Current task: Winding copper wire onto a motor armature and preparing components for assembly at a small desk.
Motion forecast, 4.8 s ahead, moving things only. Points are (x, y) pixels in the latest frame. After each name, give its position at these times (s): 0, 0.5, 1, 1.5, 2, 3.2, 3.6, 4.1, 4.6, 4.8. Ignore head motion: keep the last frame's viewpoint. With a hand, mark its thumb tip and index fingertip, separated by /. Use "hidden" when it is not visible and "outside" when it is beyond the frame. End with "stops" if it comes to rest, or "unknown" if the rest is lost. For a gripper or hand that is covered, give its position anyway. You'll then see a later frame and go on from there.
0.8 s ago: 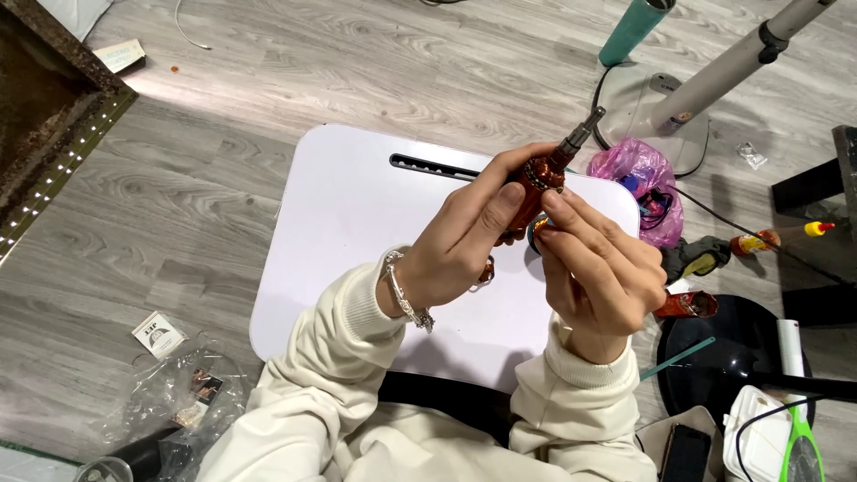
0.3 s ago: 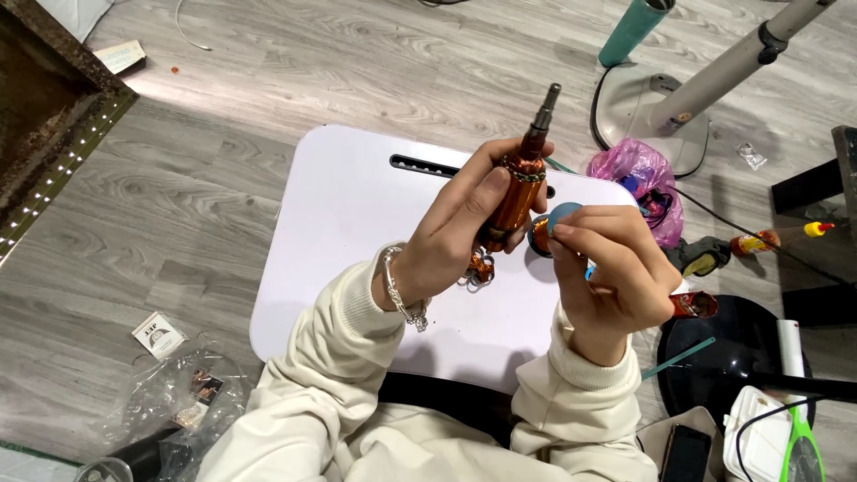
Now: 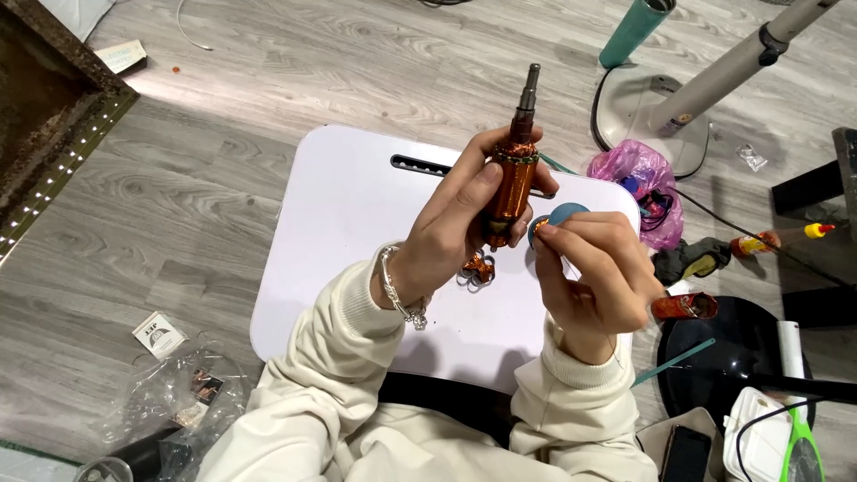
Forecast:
copper-wound motor armature: (512, 179) (526, 189) (523, 190) (531, 192) (532, 193) (535, 194) (525, 184) (509, 165) (483, 141) (446, 164)
thin copper wire piece: hidden hidden hidden (599, 286) (598, 316) hidden hidden hidden hidden hidden
left hand: (496, 167)/(537, 137) (516, 205)/(544, 149) (512, 201)/(539, 149) (516, 205)/(541, 150) (518, 210)/(540, 151) (524, 215)/(546, 154) (511, 204)/(531, 142) (497, 174)/(523, 123) (463, 128)/(504, 100) (457, 187)/(455, 137)
right hand: (543, 230)/(550, 232) (546, 225)/(557, 226) (546, 231)/(549, 228) (543, 235)/(547, 233) (533, 238)/(543, 244) (561, 240)/(567, 239) (538, 260)/(539, 259) (612, 201)/(606, 211) (526, 242)/(524, 241) (527, 261)/(520, 248)

